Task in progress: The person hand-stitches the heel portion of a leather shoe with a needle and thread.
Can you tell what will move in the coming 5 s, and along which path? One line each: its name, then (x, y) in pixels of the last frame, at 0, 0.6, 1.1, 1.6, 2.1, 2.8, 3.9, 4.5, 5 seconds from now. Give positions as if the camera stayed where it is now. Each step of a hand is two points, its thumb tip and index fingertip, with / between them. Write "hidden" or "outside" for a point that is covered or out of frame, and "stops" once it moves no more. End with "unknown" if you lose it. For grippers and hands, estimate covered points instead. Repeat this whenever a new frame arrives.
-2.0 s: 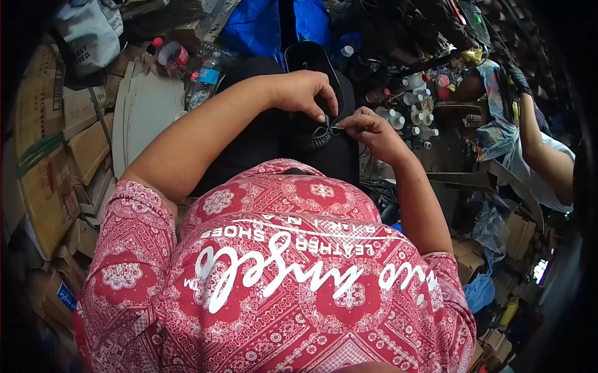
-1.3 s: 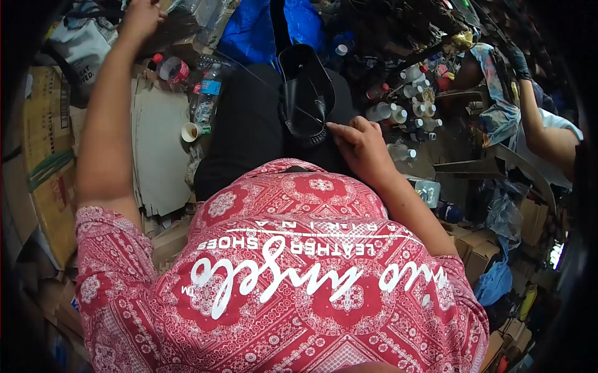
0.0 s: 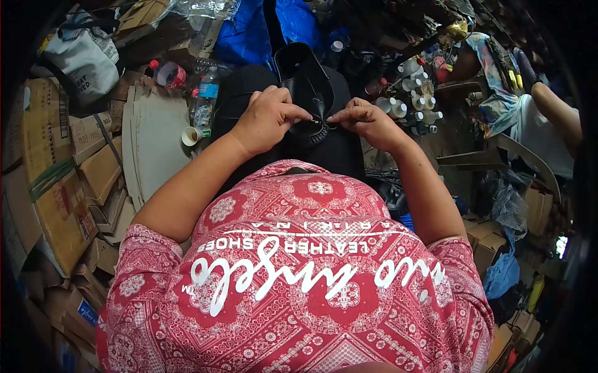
black stitching thread: (243, 94) (245, 95) (259, 103) (259, 103) (256, 102) hidden (264, 103) stops

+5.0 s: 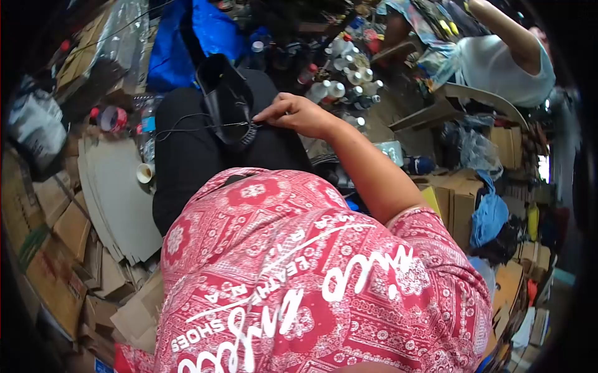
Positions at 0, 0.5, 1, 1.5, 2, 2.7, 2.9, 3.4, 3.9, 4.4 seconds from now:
metal sewing needle: (236, 124) (236, 124) (236, 124) (236, 124) (236, 124) (236, 124) (240, 123) (239, 123) (241, 124) (249, 124)
black stitching thread: (192, 123) (191, 126) (189, 123) (189, 124) (187, 125) (164, 123) (166, 122) (169, 120) (169, 120) (188, 112)
right hand: (271, 125)/(256, 119) (272, 125)/(255, 120) (268, 126)/(253, 121) (271, 126)/(256, 121) (273, 124)/(259, 120) (272, 124)/(258, 119) (271, 123)/(257, 117) (272, 128)/(257, 118) (267, 129)/(255, 118) (258, 125)/(259, 121)

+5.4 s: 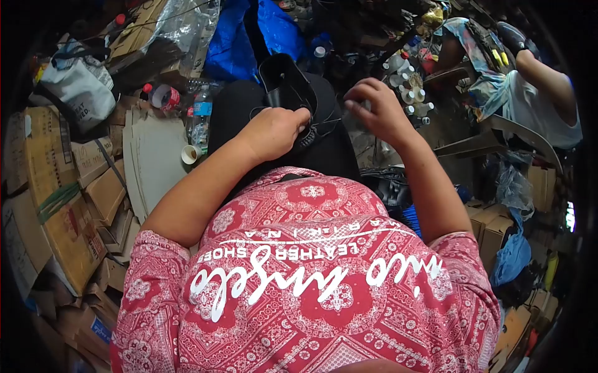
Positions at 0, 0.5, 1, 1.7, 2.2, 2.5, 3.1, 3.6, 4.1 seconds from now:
metal sewing needle: hidden hidden hidden (322, 114) (319, 116) (317, 117) (311, 126) (309, 124) hidden
black stitching thread: (329, 122) (319, 125) (258, 128) (326, 117) (341, 127) (319, 124) hidden hidden hidden
left hand: (299, 126)/(300, 123) (263, 131)/(270, 131) (188, 90)/(198, 101) (304, 115)/(307, 97) (306, 125)/(304, 115) (304, 125)/(301, 118) (299, 126)/(308, 120) (296, 124)/(307, 119) (296, 123)/(310, 114)
right hand: (350, 102)/(352, 97) (343, 126)/(336, 123) (377, 75)/(370, 83) (337, 118)/(331, 111) (391, 132)/(384, 124) (335, 117)/(326, 112) (326, 132)/(317, 125) (323, 130)/(315, 124) (327, 127)/(315, 125)

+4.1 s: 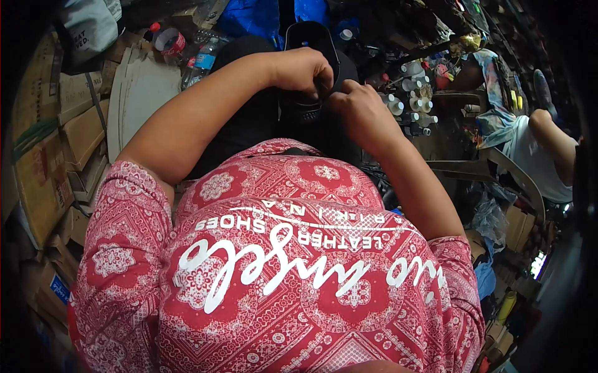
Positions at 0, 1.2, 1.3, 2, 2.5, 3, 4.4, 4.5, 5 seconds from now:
black leather shoe: (312, 56) (307, 73) (307, 73) (302, 72) (312, 74) (323, 69) (312, 78) stops
black stitching thread: hidden (264, 66) (256, 69) (289, 93) (291, 98) hidden hidden hidden hidden
left hand: (310, 97)/(327, 92) (223, 19)/(222, 44) (206, 24)/(209, 41) (293, 58)/(293, 47) (277, 88)/(288, 54) (287, 95)/(291, 88) (324, 86)/(330, 85) (322, 87)/(330, 87) (320, 91)/(331, 90)
right hand: (343, 110)/(331, 104) (378, 134)/(372, 137) (413, 115)/(398, 107) (318, 101)/(318, 78) (321, 110)/(332, 104) (335, 100)/(343, 98) (352, 115)/(345, 104) (351, 114)/(344, 104) (344, 111)/(338, 100)

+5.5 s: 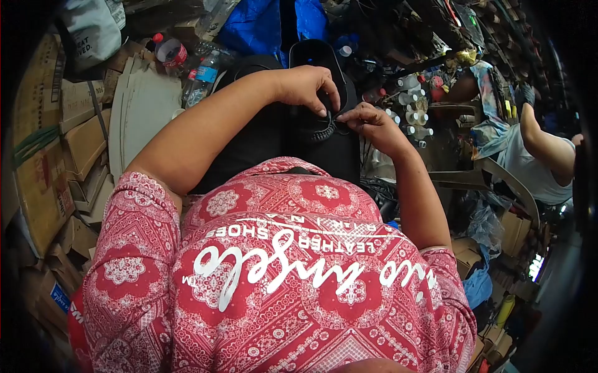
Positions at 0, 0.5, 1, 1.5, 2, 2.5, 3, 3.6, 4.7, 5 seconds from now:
metal sewing needle: hidden hidden (306, 127) (321, 116) (321, 118) (324, 120) (328, 121) (350, 121) hidden hidden
black stitching thread: (340, 129) (274, 99) (226, 101) (229, 98) (231, 96) (243, 94) (246, 95) (251, 93) (350, 120) (348, 123)
left hand: (319, 117)/(335, 109) (266, 38)/(289, 27) (291, 127)/(296, 124) (301, 114)/(311, 112) (300, 116)/(310, 114) (312, 119)/(322, 113) (318, 123)/(317, 114) (310, 119)/(312, 115) (313, 117)/(316, 116) (315, 117)/(317, 116)
right hand: (349, 126)/(339, 119) (341, 128)/(337, 120) (343, 139)/(334, 124) (351, 128)/(339, 120) (351, 128)/(338, 121) (351, 132)/(337, 121) (337, 126)/(333, 118) (342, 128)/(347, 125) (372, 138)/(375, 118) (368, 145)/(363, 136)

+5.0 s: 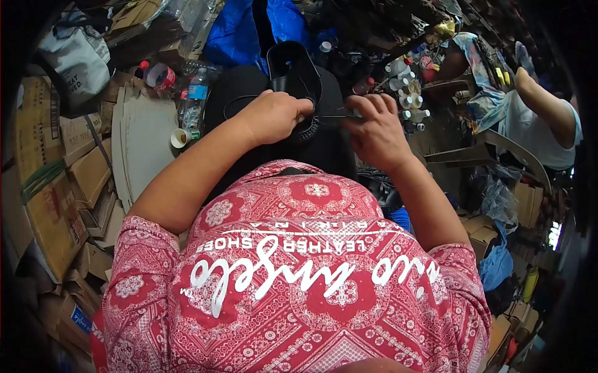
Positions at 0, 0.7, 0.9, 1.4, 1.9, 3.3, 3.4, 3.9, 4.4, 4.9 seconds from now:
black stitching thread: (332, 116) (315, 114) (319, 117) (291, 117) (256, 113) (236, 82) (236, 83) (333, 123) (324, 116) (306, 115)
left hand: (298, 116)/(301, 115) (289, 118)/(295, 116) (261, 121)/(267, 118) (254, 83)/(256, 87) (236, 94)/(237, 79) (300, 114)/(311, 106) (299, 112)/(310, 100) (276, 135)/(282, 117) (243, 57)/(255, 85) (216, 64)/(215, 94)
right hand: (355, 134)/(347, 126) (336, 120)/(327, 116) (352, 122)/(344, 119) (363, 73)/(356, 76) (390, 109)/(386, 101) (328, 119)/(321, 117) (327, 122)/(323, 120) (395, 101)/(375, 106) (344, 124)/(356, 128) (374, 135)/(386, 141)

